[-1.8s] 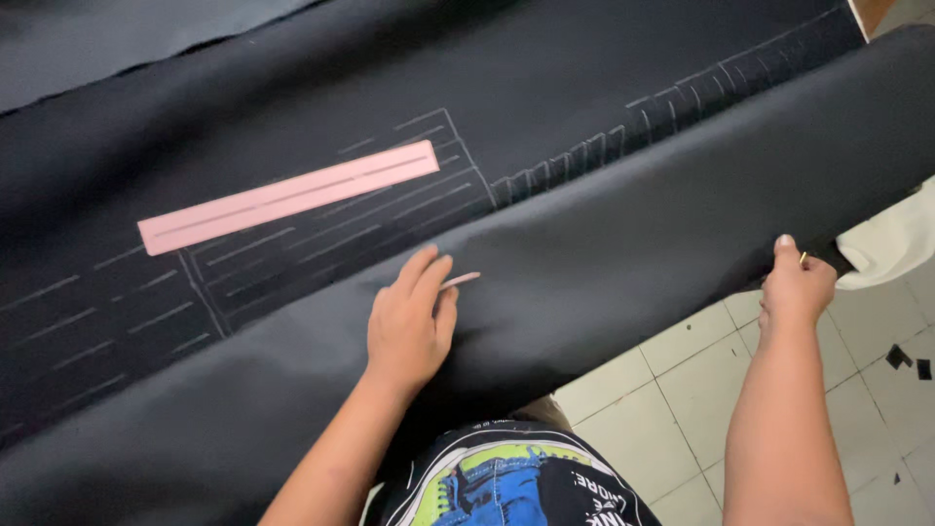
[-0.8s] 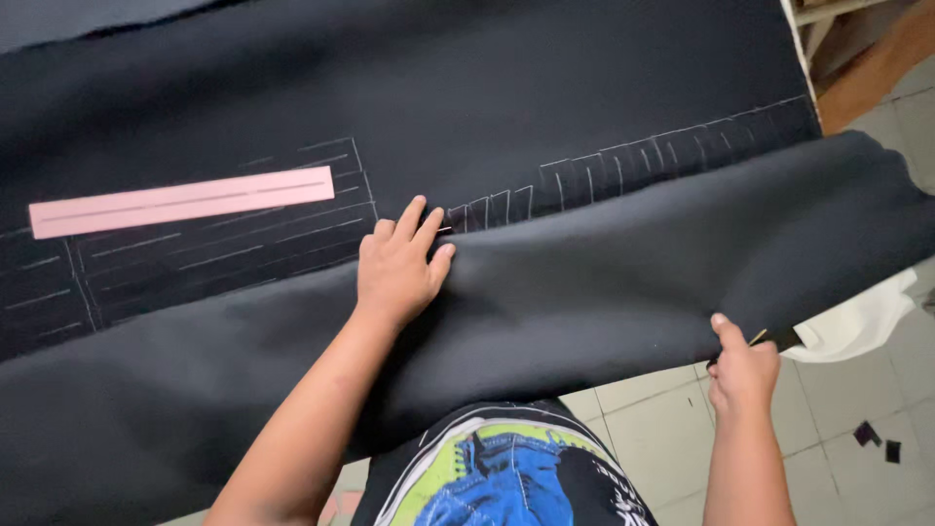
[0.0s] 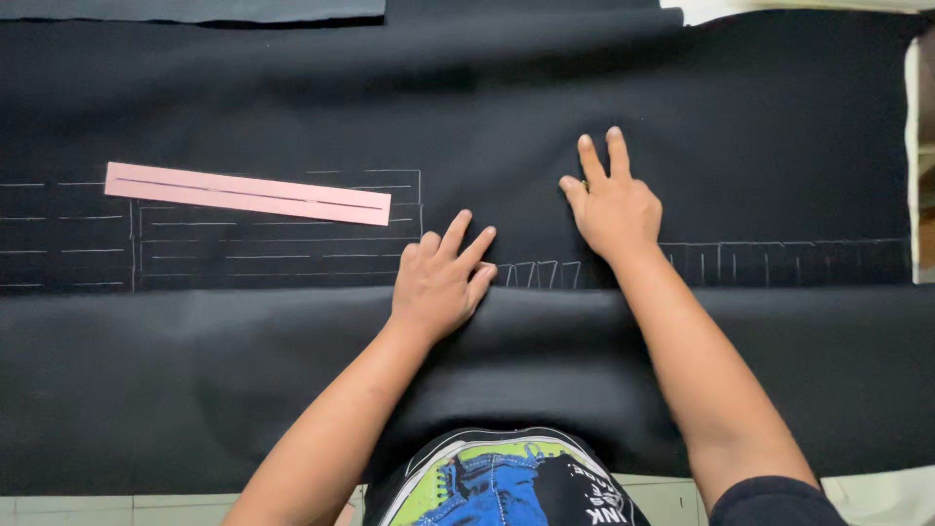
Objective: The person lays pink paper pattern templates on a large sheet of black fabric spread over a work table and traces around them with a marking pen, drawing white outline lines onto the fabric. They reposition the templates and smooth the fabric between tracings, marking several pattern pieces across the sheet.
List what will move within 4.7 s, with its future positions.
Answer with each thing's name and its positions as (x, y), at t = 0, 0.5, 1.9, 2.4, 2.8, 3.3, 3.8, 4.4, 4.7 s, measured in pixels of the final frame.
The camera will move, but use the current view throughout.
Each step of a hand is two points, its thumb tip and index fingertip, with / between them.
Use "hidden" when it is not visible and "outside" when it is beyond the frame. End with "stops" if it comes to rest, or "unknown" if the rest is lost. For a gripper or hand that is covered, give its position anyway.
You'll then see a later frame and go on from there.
small curved pink paper template: (475, 271) (479, 255) (447, 211) stops
thin gold marking pen: (607, 344) (497, 254) (474, 226) (473, 227) (473, 229) (472, 224) (473, 225) stops
left hand: (492, 271)/(490, 230) (473, 233)/(470, 204) (440, 238)/(438, 188) stops
right hand: (562, 184)/(584, 139) (483, 259)/(486, 249) (459, 249)/(458, 205) (458, 251)/(456, 205) (459, 246)/(455, 205) (460, 236)/(455, 205) (461, 236)/(455, 205) (455, 254)/(451, 206) (455, 253)/(451, 206)

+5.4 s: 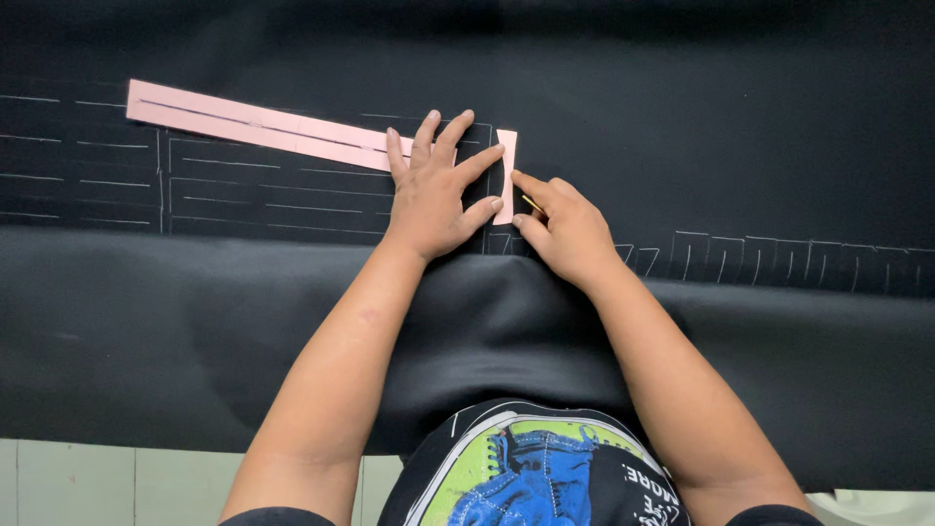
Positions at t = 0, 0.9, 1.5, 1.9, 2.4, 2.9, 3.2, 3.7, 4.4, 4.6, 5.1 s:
thin gold marking pen: (532, 203) (530, 200) (526, 177) (535, 166) (534, 189) (531, 204) (529, 206) (531, 207) (528, 210) stops
left hand: (499, 207)/(502, 152) (497, 209)/(501, 151) (492, 200)/(494, 149) (488, 190)/(496, 153) (495, 204)/(499, 164) (490, 196)/(501, 163) (494, 206)/(498, 166) stops
right hand: (519, 223)/(515, 175) (517, 221)/(514, 175) (500, 182)/(493, 168) (502, 174)/(507, 167) (510, 192)/(506, 179) (512, 221)/(505, 188) (510, 224)/(505, 188) (515, 220)/(506, 188) (509, 227)/(504, 189) stops

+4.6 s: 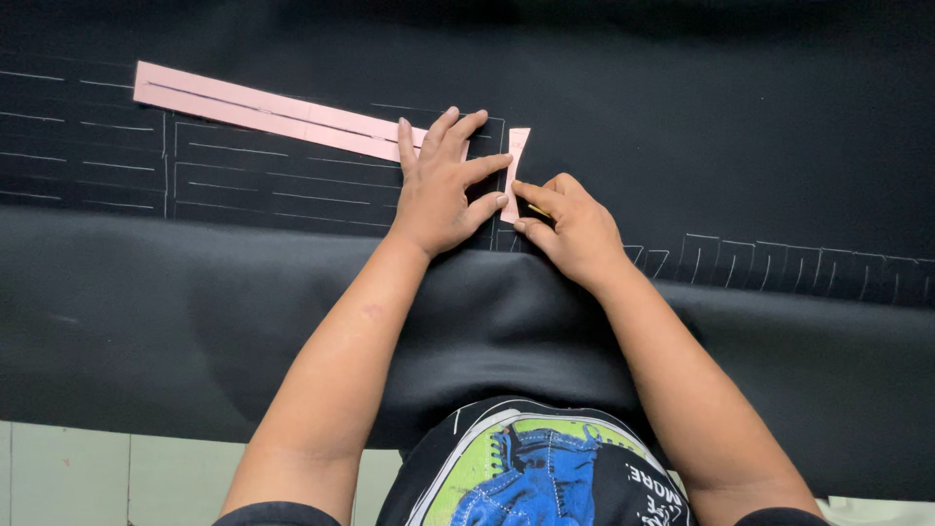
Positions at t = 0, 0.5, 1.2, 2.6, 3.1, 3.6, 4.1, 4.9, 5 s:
thin gold marking pen: (539, 210) (535, 211) (556, 161) (524, 121) (524, 168) (534, 223) (530, 216) (517, 188) (520, 166)
left hand: (506, 202)/(510, 162) (505, 203)/(507, 162) (506, 206)/(516, 192) (510, 211)/(515, 185) (508, 204)/(507, 154) (508, 203)/(511, 185) (501, 221)/(511, 184) (514, 221)/(515, 171) (515, 221)/(516, 159)
right hand: (519, 225)/(516, 187) (518, 225)/(514, 186) (563, 167)/(552, 160) (527, 110)/(534, 108) (531, 166)/(537, 161) (536, 225)/(538, 220) (524, 219)/(529, 213) (519, 196)/(521, 190) (523, 176)/(525, 170)

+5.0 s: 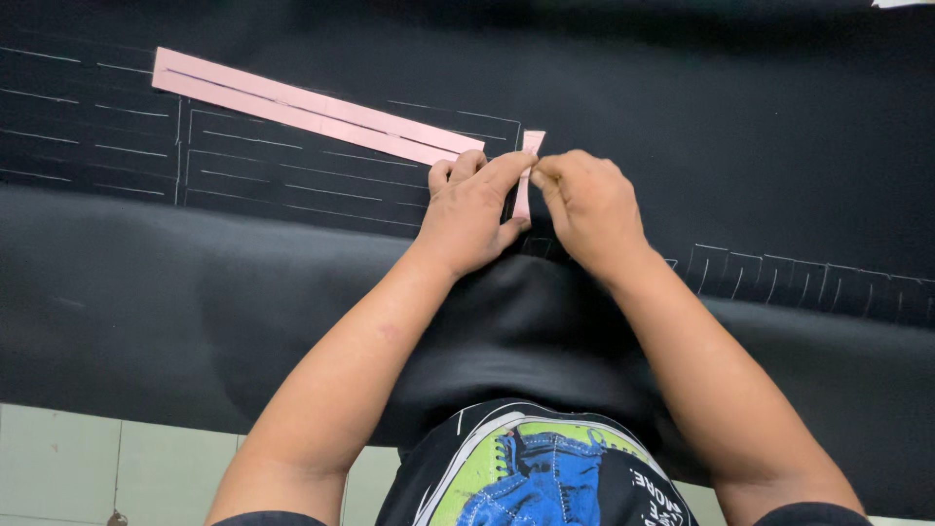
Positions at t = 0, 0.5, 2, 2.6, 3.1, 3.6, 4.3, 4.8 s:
small curved pink paper template: (524, 177) (524, 177) (561, 183) (564, 183) (566, 181) (568, 180) (567, 170) (567, 170)
thin gold marking pen: (535, 169) hidden hidden hidden hidden hidden (567, 153) (565, 129)
left hand: (525, 224)/(530, 162) (509, 220)/(517, 159) (535, 222)/(545, 174) (536, 214)/(544, 176) (537, 217)/(547, 179) (537, 216)/(545, 181) (559, 213)/(554, 178) (554, 218)/(546, 201)
right hand: (538, 179)/(539, 174) (563, 209)/(560, 185) (561, 218)/(559, 194) (558, 226)/(555, 186) (551, 234)/(554, 186) (552, 232)/(552, 184) (579, 143)/(580, 143) (552, 131)/(557, 129)

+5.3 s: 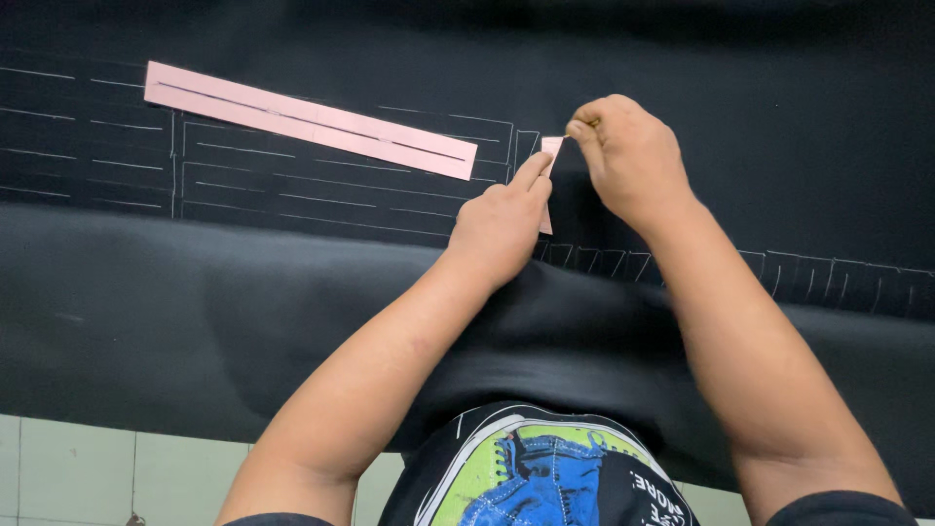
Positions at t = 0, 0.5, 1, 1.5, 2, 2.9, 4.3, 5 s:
small curved pink paper template: (548, 172) (548, 172) (548, 172) (548, 172) (548, 172) (576, 188) stops
thin gold marking pen: (570, 131) (561, 223) (566, 234) (551, 225) (556, 161) (598, 229) stops
left hand: (532, 213)/(539, 186) (534, 217)/(539, 186) (537, 214)/(541, 196) (544, 235)/(542, 193) (545, 233)/(548, 149) (551, 227)/(559, 175) stops
right hand: (571, 125)/(578, 123) (562, 223)/(565, 217) (555, 241)/(561, 234) (556, 224)/(557, 221) (553, 170)/(556, 165) (575, 239)/(576, 196) (586, 235)/(577, 202) (576, 242)/(577, 205)

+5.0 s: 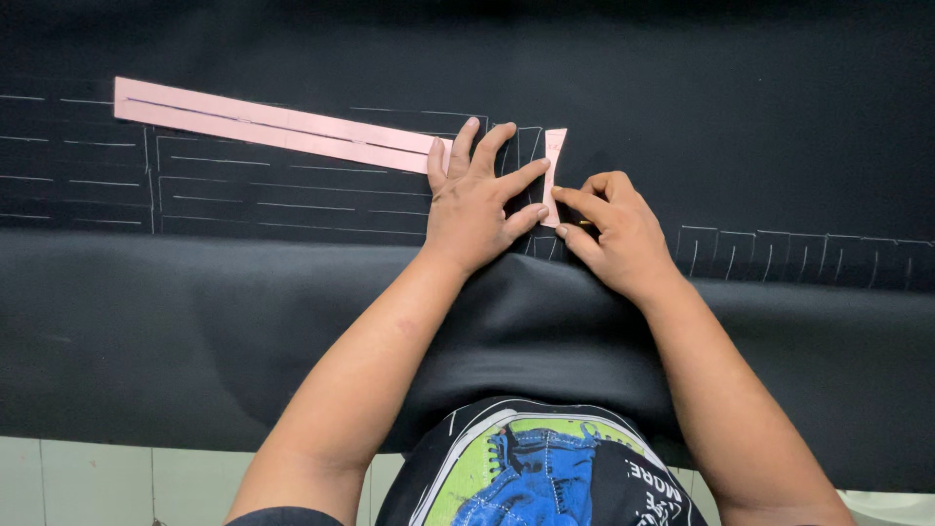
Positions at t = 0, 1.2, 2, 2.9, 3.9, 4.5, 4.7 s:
thin gold marking pen: (583, 222) (574, 217) (553, 143) (567, 141) (571, 225) (566, 173) hidden
left hand: (542, 216)/(543, 169) (546, 208)/(547, 185) (568, 194)/(552, 166) (540, 204)/(538, 185) (539, 217)/(547, 178) (549, 231)/(550, 154) (551, 232)/(547, 143)
right hand: (561, 231)/(560, 194) (568, 221)/(557, 193) (539, 146)/(545, 147) (571, 150)/(572, 144) (565, 228)/(563, 221) (559, 178)/(557, 171) (576, 151)/(571, 146)

